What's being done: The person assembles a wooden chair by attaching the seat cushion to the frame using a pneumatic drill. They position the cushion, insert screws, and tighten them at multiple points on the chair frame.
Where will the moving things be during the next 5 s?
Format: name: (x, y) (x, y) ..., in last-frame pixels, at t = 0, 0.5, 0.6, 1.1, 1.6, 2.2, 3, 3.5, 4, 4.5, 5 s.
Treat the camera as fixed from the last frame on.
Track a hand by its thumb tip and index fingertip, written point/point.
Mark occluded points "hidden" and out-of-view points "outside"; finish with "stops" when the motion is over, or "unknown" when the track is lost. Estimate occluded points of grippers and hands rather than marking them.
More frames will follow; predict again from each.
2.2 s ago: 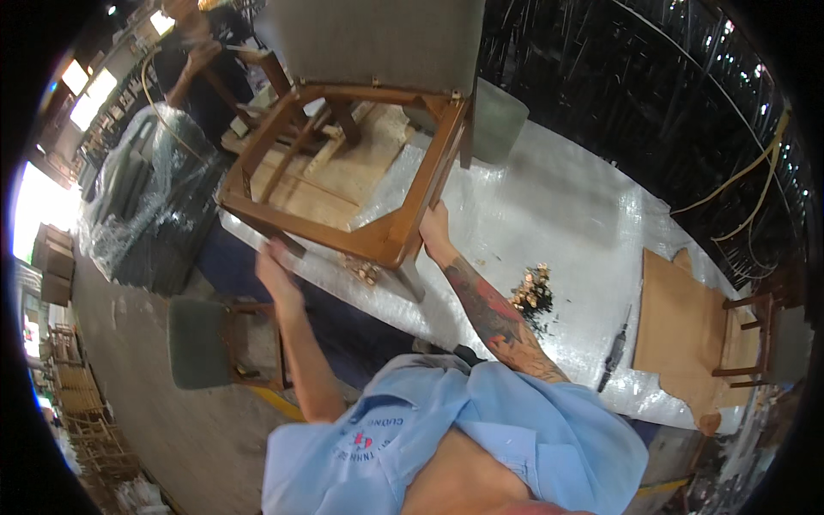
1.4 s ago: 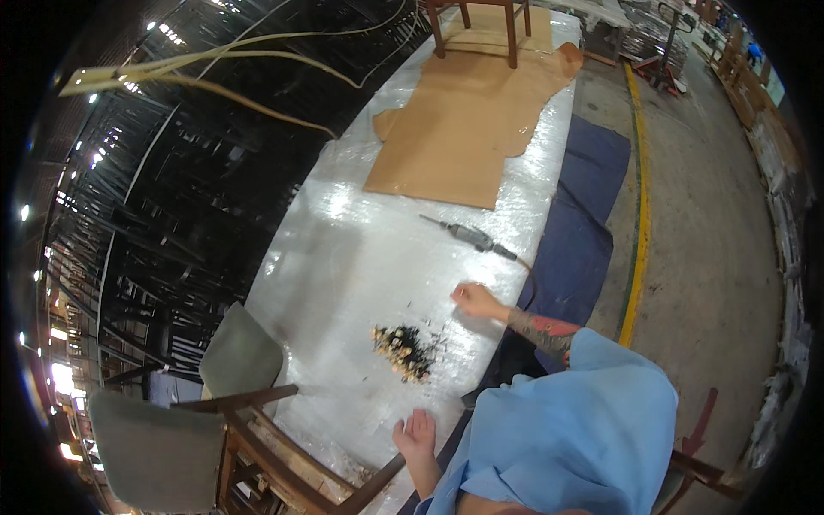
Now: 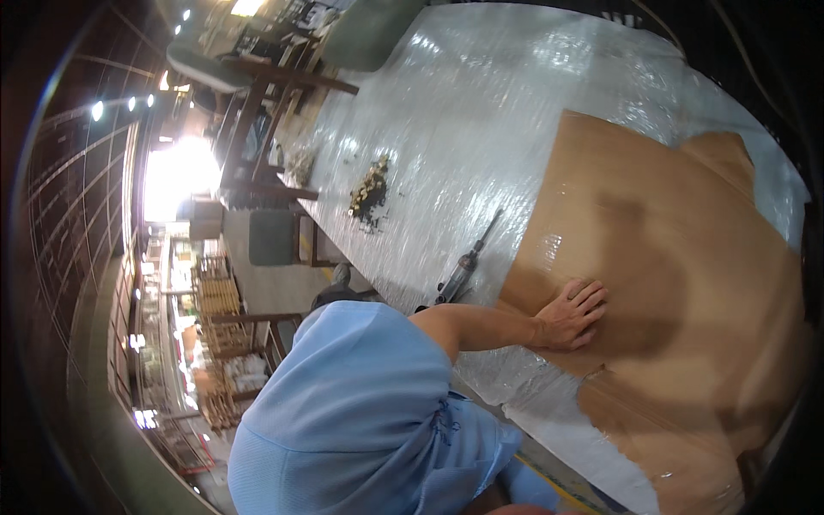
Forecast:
wooden chair frame with grey backrest: hidden (738, 482) hidden hidden hidden (235, 451) (265, 192) (265, 198) stops
small brass bracket: hidden hidden hidden hidden hidden hidden hidden hidden hidden (367, 182) (344, 185)
left hand: (591, 333)/(602, 305) (590, 336)/(603, 313) (578, 324)/(592, 306) (788, 277)/(778, 251) (627, 351)/(647, 335) (230, 355)/(256, 322) (235, 170)/(241, 159) (274, 182)/(277, 181) (385, 195)/(387, 186) (364, 181)/(371, 179) (337, 177)/(344, 175)

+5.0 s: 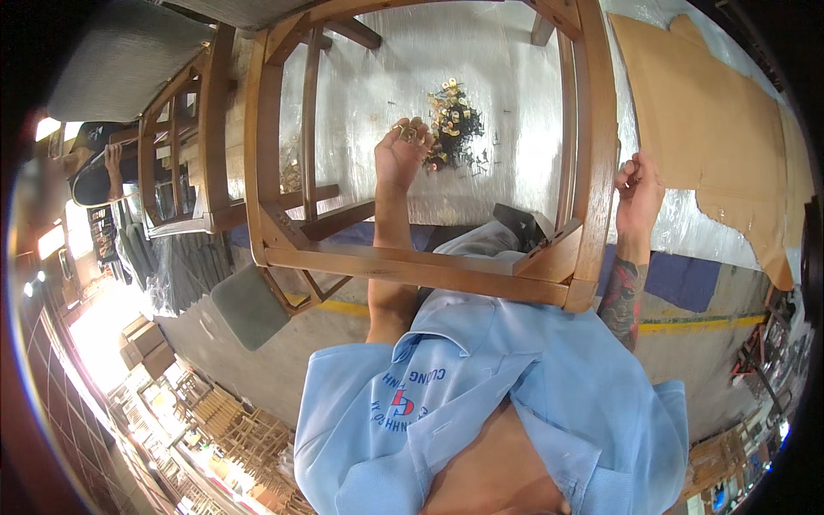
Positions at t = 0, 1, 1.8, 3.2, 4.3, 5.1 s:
small brass bracket: (412, 131) (424, 136) hidden (285, 79) (393, 5) outside
left hand: (396, 127)/(404, 120) (420, 129)/(423, 124) (326, 256)/(334, 252) (251, 126)/(251, 106) (247, 50)/(249, 40) (288, 21)/(255, 25)
right hand: (642, 151)/(635, 155) (648, 135)/(643, 140) (697, 163)/(689, 152) (269, 113)/(268, 106) (291, 40)/(295, 61) (308, 15)/(308, 23)

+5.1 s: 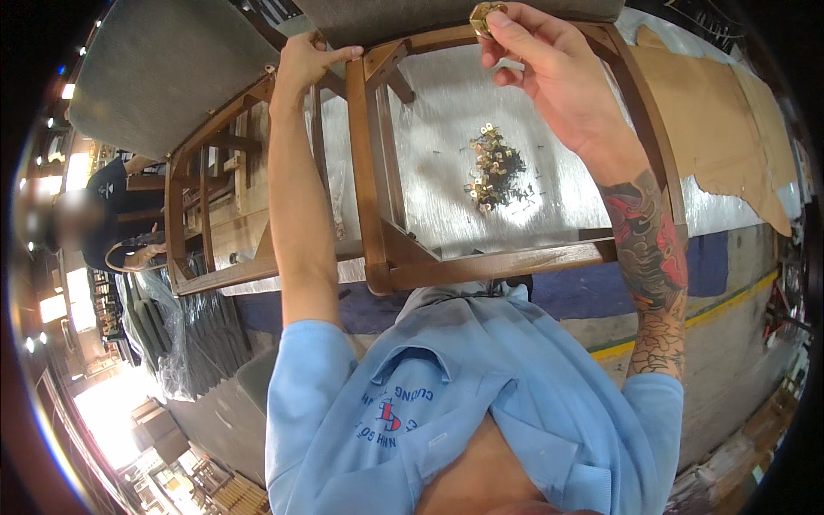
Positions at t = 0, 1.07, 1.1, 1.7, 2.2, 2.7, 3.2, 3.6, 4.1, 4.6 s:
small brass bracket: (485, 17) hidden hidden hidden hidden (638, 46) (607, 20) stops
left hand: (360, 55)/(321, 57) (346, 56)/(346, 57) (351, 52)/(349, 53) (357, 57)/(357, 56) (346, 56)/(350, 59) (401, 287)/(404, 277) (496, 242)/(491, 244) (511, 183)/(510, 167) (526, 190)/(531, 174) (499, 169)/(497, 166)
right hand: (494, 18)/(482, 27) (503, 15)/(511, 11) (504, 14)/(512, 10) (507, 14)/(514, 12) (507, 10)/(516, 8) (644, 51)/(643, 48) (613, 22)/(623, 34) (665, 155)/(660, 167) (643, 194)/(635, 203) (643, 186)/(639, 193)

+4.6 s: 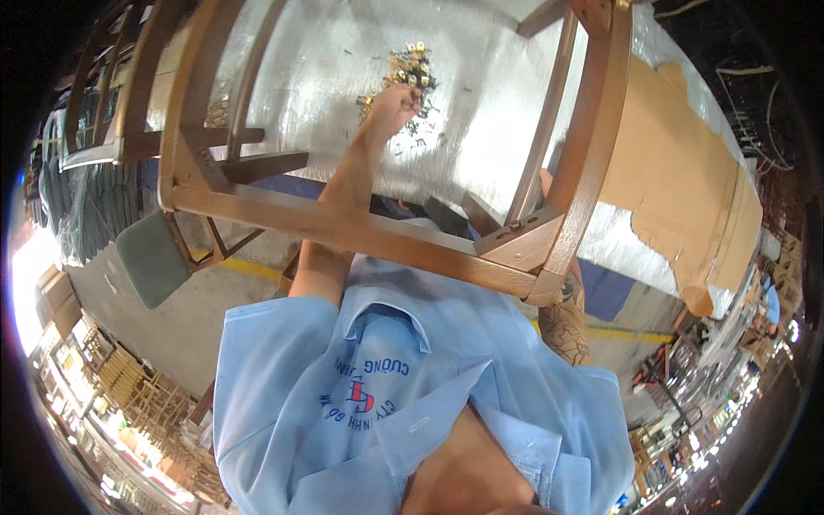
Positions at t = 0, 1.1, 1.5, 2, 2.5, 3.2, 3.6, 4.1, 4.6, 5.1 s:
grey pneumatic screwdriver: hidden (697, 302) (572, 221) (281, 186) (234, 176) (216, 134) (222, 88) (216, 76) (214, 64) (210, 64)
small black screws: (415, 100) hidden hidden (155, 25) outside hidden hidden hidden hidden hidden
left hand: (410, 92)/(410, 88) (294, 194)/(294, 226) (106, 191)/(134, 226) (154, 11)/(156, 22) outside outside outside outside outside outside
right hand: (569, 187)/(561, 190) (678, 338)/(702, 280) (640, 267)/(634, 223) (275, 235)/(244, 222) (198, 205)/(185, 204) (179, 118)/(177, 119) (209, 46)/(203, 53) (211, 23)/(202, 33) (207, 15)/(199, 27) (207, 11)/(200, 24)

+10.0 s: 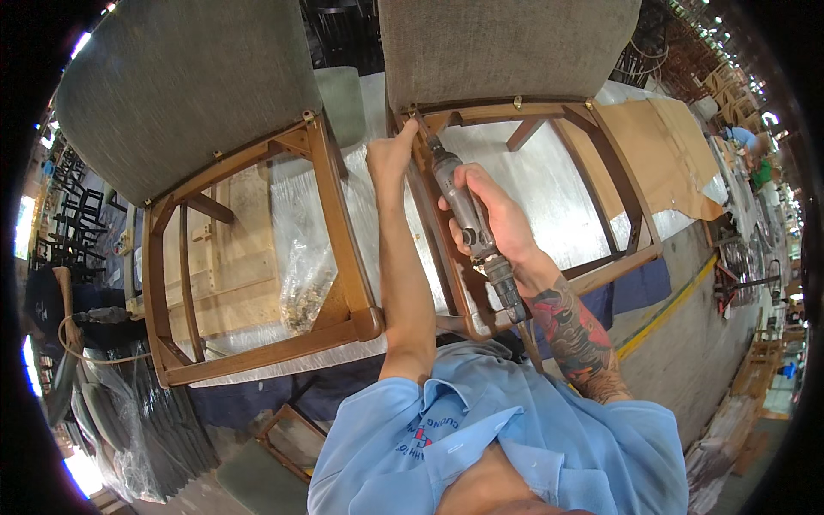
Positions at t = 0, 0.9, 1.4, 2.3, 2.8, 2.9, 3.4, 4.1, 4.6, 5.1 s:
grey pneumatic screwdriver: (467, 219) (470, 215) (473, 214) (652, 224) (669, 218) (670, 214) (665, 211) (668, 228) (673, 230) (676, 228)
small black screws: hidden hidden hidden (543, 123) (565, 131) (567, 124) (583, 121) (597, 128) (597, 127) (611, 133)
left hand: (414, 122)/(400, 147) (415, 122)/(407, 148) (387, 164)/(405, 170) (549, 104)/(551, 117) (570, 121)/(569, 122) (572, 116)/(569, 117) (589, 103)/(589, 106) (603, 110)/(603, 113) (604, 111)/(603, 113) (615, 123)/(619, 128)
right hand: (473, 173)/(460, 184) (475, 170)/(465, 181) (479, 164)/(465, 177) (662, 221)/(651, 231) (672, 210)/(663, 219) (674, 207)/(665, 215) (669, 203)/(659, 210) (676, 217)/(665, 223) (682, 217)/(674, 224) (685, 213)/(675, 219)

